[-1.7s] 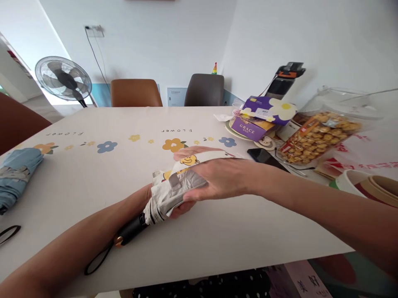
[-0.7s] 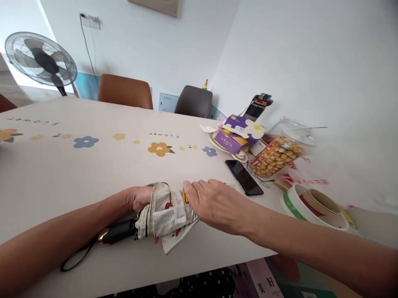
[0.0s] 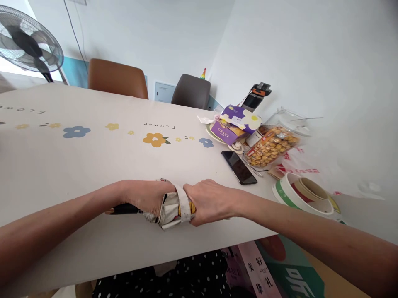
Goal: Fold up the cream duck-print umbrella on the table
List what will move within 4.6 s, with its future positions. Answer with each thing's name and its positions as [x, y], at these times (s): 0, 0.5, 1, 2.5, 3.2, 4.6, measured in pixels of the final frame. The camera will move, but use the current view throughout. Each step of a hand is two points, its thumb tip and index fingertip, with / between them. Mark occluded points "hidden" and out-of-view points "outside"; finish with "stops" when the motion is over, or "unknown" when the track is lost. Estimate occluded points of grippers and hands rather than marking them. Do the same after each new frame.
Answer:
cream duck-print umbrella: [174, 207] [170, 192] [178, 198] [188, 201] [180, 196] [204, 199]
left hand: [169, 216]/[169, 209] [169, 204]/[174, 203] [166, 205]/[170, 199] [174, 198]/[175, 198] [168, 198]/[173, 196] [180, 201]/[191, 188]
right hand: [192, 219]/[189, 202] [187, 179]/[180, 174] [189, 217]/[189, 205] [198, 233]/[197, 217] [182, 216]/[187, 198] [198, 182]/[203, 196]

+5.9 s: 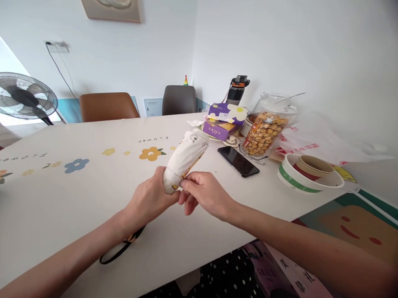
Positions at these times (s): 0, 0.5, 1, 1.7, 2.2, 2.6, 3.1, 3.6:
cream duck-print umbrella: [177, 170] [188, 170] [183, 180] [174, 164] [179, 171] [182, 177] [173, 181] [169, 182]
right hand: [182, 184]/[183, 194] [187, 179]/[195, 185] unknown

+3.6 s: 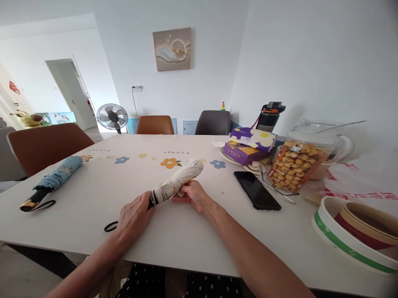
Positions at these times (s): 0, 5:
cream duck-print umbrella: [172, 185] [149, 152]
left hand: [152, 204]/[152, 201] [142, 157]/[145, 160]

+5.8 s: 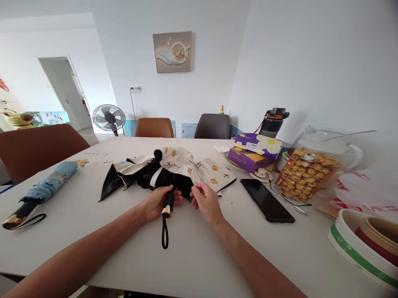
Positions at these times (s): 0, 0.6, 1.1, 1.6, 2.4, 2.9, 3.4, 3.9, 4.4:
cream duck-print umbrella: [169, 175] [158, 171] [158, 176] [160, 177] [157, 174] [158, 174] [157, 174] [153, 176] [158, 175]
left hand: [175, 186]/[178, 190] [172, 185]/[175, 188] [172, 186]/[174, 189] [172, 186]/[175, 190] [172, 186]/[175, 190] [171, 184]/[176, 188] [168, 178]/[178, 188] [171, 182]/[175, 192] unknown
right hand: [194, 187]/[192, 191] [173, 168]/[165, 163] [209, 132]/[207, 136] [232, 153]/[239, 142] [177, 156]/[173, 156] [177, 180]/[170, 182] [179, 183]/[171, 182] [150, 170]/[156, 169] [144, 179]/[146, 181]

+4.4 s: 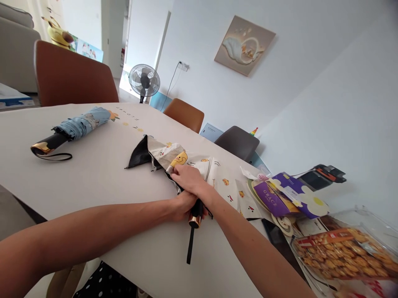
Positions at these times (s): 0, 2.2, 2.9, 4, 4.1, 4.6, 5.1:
right hand: [177, 170]/[177, 173] [193, 156]/[192, 158] [204, 189]/[193, 191] [206, 195]/[200, 197] [205, 194]/[198, 196] [208, 198]/[199, 189] [233, 211]/[239, 200]

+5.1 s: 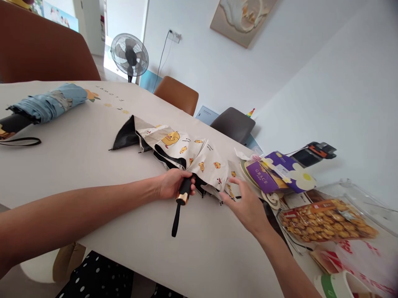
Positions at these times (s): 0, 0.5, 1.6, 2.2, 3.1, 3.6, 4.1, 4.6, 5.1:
cream duck-print umbrella: [185, 157] [193, 157] [188, 165] [190, 163] [191, 165] [192, 165] [194, 166] [197, 168] [197, 168]
left hand: [193, 175]/[194, 177] [195, 176]/[199, 177] [197, 188]/[201, 189] [196, 188]/[201, 194] [198, 183]/[202, 192] [196, 172]/[202, 187] [200, 178]/[196, 195] [203, 184]/[195, 194] [203, 189]/[199, 196]
right hand: [223, 189]/[230, 178] [222, 171]/[229, 158] [192, 151]/[192, 136] [196, 184]/[202, 190] [209, 193]/[202, 186] [205, 187]/[200, 176] [202, 196]/[193, 183] [206, 196]/[198, 183] [199, 192]/[186, 177]

